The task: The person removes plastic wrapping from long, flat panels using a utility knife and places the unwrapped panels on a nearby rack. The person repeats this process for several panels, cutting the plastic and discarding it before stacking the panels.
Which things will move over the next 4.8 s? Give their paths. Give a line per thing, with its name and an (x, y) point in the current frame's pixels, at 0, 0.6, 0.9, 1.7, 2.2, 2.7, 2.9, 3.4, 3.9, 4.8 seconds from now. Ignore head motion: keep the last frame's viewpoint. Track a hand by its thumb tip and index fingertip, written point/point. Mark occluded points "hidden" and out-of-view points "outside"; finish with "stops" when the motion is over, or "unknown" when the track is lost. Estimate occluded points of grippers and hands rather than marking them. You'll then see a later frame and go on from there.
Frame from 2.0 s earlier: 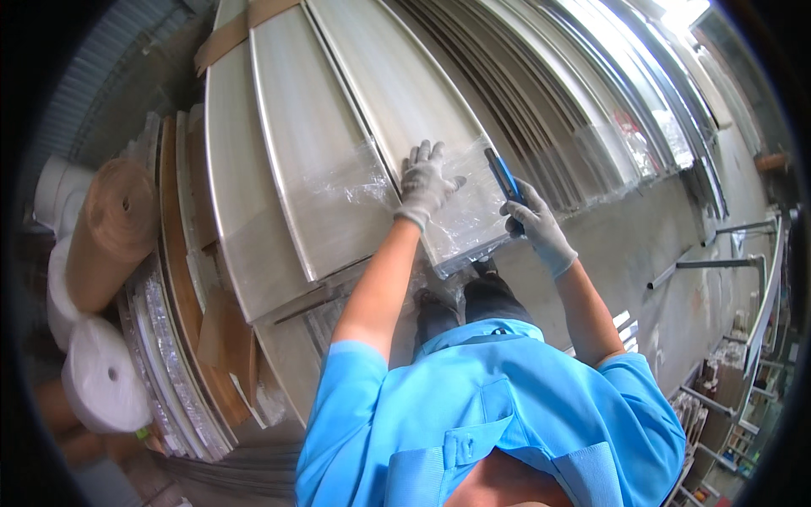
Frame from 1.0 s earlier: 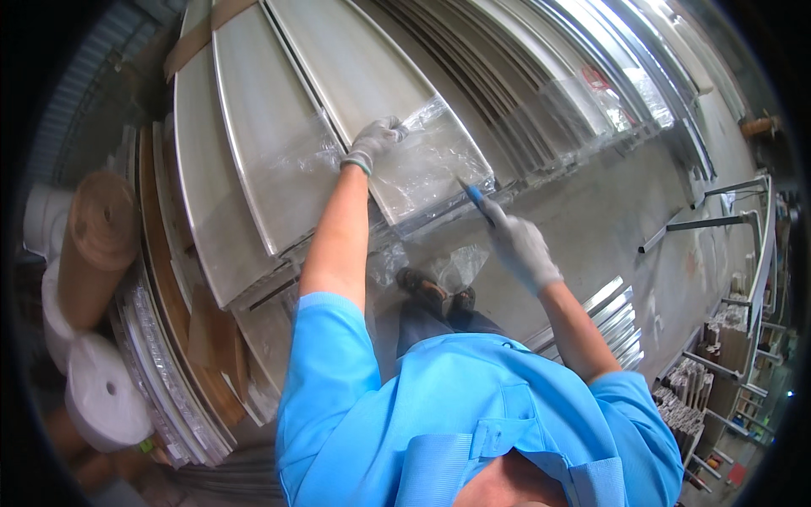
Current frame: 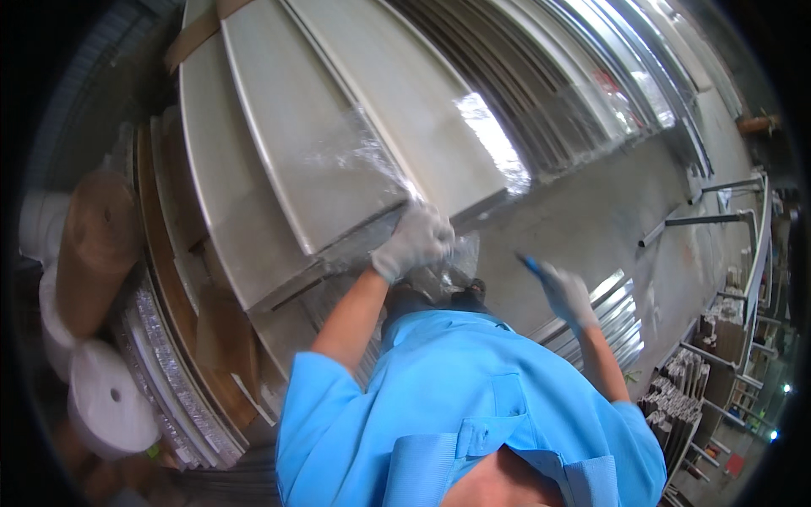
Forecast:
blue utility knife: (532, 266) (326, 132) (359, 177) (364, 198) (463, 276) (275, 249) (241, 240) (261, 210) (253, 204) (294, 266)
clear plastic end wrap: (340, 184) (340, 181) (358, 169) (371, 189) (371, 204) (387, 174) stops
clear plastic end wrap: (253, 253) (253, 253) (253, 253) (253, 253) (253, 253) (289, 240) (285, 235) (285, 245) (280, 242) (278, 243)
left hand: (458, 254)/(448, 233) (333, 161)/(321, 158) (330, 161)/(324, 163) (347, 225)/(333, 207) (345, 256)/(342, 250) (269, 210)/(250, 196) (272, 225)/(260, 207) (274, 224)/(268, 213) (270, 223)/(264, 213) (274, 266)/(271, 251)
right hand: (545, 272)/(537, 252) (352, 145)/(335, 126) (392, 209)/(367, 176) (392, 222)/(372, 198) (475, 300)/(469, 271) (295, 257)/(288, 240) (258, 252)/(240, 233) (283, 232)/(268, 207) (282, 227)/(258, 204) (319, 295)/(299, 266)

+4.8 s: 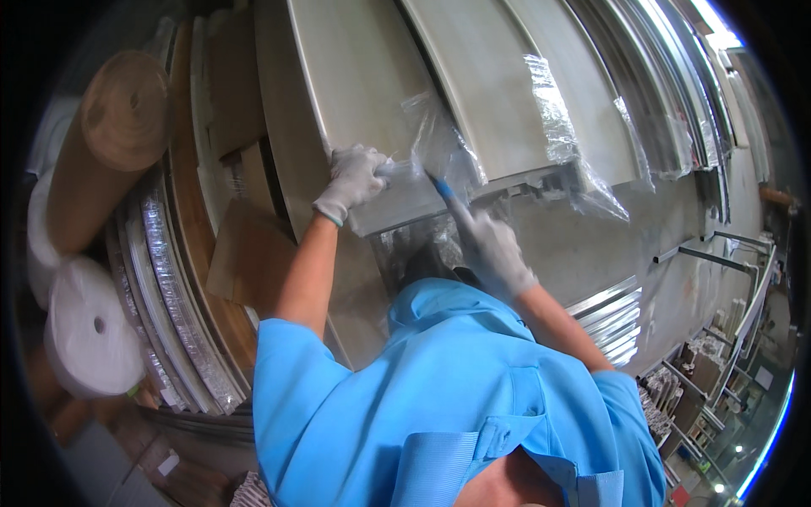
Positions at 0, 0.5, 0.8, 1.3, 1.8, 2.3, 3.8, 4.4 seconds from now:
blue utility knife: (442, 189) (479, 225) (481, 228) (607, 234) (673, 276) (677, 207) outside outside
clear plastic end wrap: (424, 158) (426, 141) (431, 149) stops
left hand: (390, 184)/(388, 167) (366, 241)/(366, 235) (333, 266)/(329, 251) (545, 245)/(540, 219) (621, 150)/(614, 136) (611, 148)/(602, 124) (594, 140)/(582, 120) outside
right hand: (465, 228)/(451, 190) (498, 254)/(489, 219) (503, 260)/(497, 227) (611, 257)/(596, 253) (671, 286)/(666, 279) (679, 216)/(674, 208) outside outside

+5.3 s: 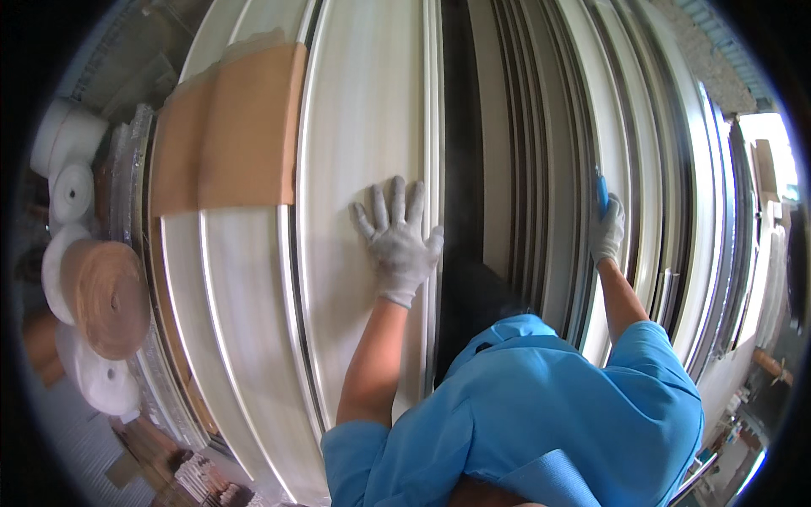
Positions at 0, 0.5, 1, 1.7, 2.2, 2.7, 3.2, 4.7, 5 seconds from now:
blue utility knife: (602, 193) (585, 88) (578, 71) (585, 86) outside outside outside outside outside
loose clear plastic sheet: hidden hidden hidden outside outside outside outside outside (344, 10)
left hand: (437, 223)/(417, 178) (441, 67)/(422, 33) (433, 64)/(416, 32) (438, 4)/outside outside outside outside outside outside
right hand: (599, 204)/(608, 198) (586, 99)/(595, 93) (581, 81)/(587, 75) (587, 92)/(592, 83) outside outside outside outside outside

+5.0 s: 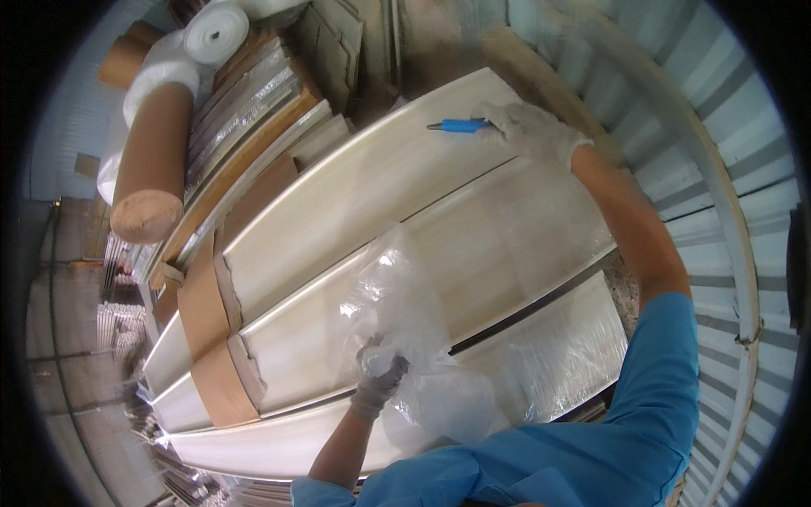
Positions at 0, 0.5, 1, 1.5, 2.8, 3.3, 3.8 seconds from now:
blue utility knife: (461, 125) (468, 133) (494, 104) (468, 143) (532, 125) (522, 175) (509, 231)
clear plastic end wrap: (469, 133) (482, 121) (510, 116) (490, 151) (483, 148) (470, 152) (470, 152)
left hand: (405, 355)/(400, 343) (412, 369)/(410, 356) (413, 369)/(407, 355) (414, 363)/(408, 348) (410, 363)/(408, 352) (406, 361)/(403, 348) (406, 361)/(402, 348)
right hand: (481, 135)/(479, 120) (490, 114)/(481, 114) (506, 112)/(499, 92) (482, 164)/(481, 141) (548, 121)/(537, 113) (574, 107)/(570, 102) (526, 217)/(520, 216)

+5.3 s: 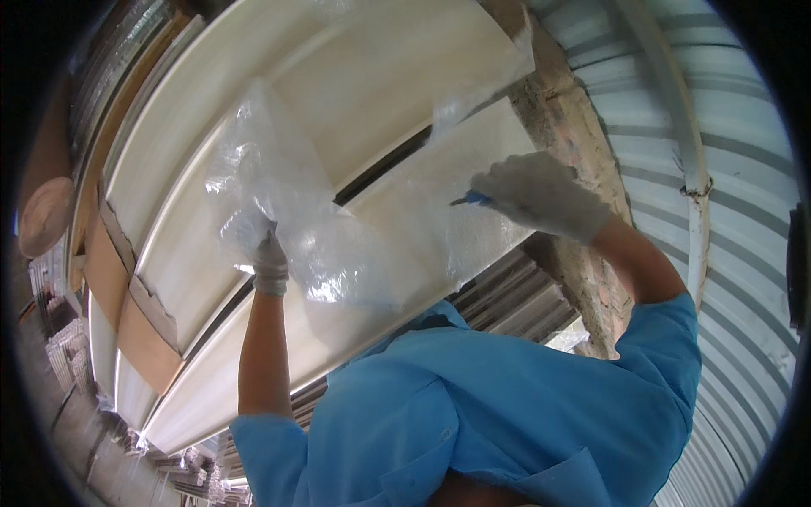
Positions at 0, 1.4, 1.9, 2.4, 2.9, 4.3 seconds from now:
blue utility knife: (476, 198) (527, 177) (464, 245) (563, 273) (352, 343) (562, 435)
loose clear plastic sheet: (291, 209) (296, 205) (288, 200) (292, 201) (290, 367) (482, 383)
clear plastic end wrap: (488, 209) (489, 200) (498, 223) (515, 258) (496, 263) (496, 263)
left hand: (273, 227)/(268, 217) (265, 206)/(250, 198) (265, 205)/(260, 203) (272, 205)/(261, 184) (299, 345)/(287, 337) (280, 366)/(263, 345)
right hand: (489, 192)/(492, 184) (530, 186)/(527, 168) (469, 264)/(464, 243) (545, 274)/(541, 264) (323, 360)/(323, 302) (551, 409)/(566, 410)

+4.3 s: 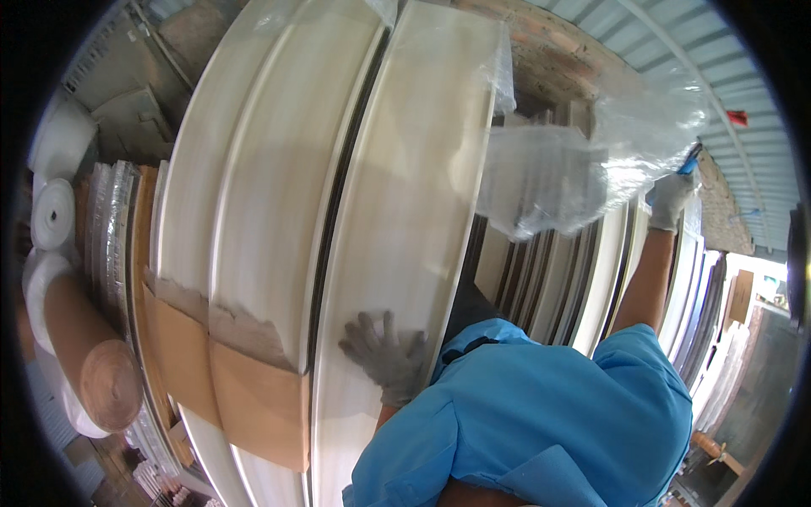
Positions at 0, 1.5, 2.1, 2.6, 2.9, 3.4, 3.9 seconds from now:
blue utility knife: (688, 164) (533, 302) (326, 399) (227, 349) (253, 397) outside outside
brown cardboard sheet: (228, 374) (228, 374) (228, 374) (228, 374) (245, 411) outside outside
loose clear plastic sheet: (589, 158) (471, 308) (471, 308) hidden hidden hidden hidden
left hand: (418, 332)/(386, 312) (376, 437)/(354, 430) (348, 494)/(330, 493) (348, 495)/(330, 495) (348, 494)/(331, 493) outside outside
right hand: (658, 151)/(668, 145) (525, 287)/(526, 283) (328, 413)/(327, 393) (240, 361)/(252, 354) (262, 409)/(274, 397) outside outside

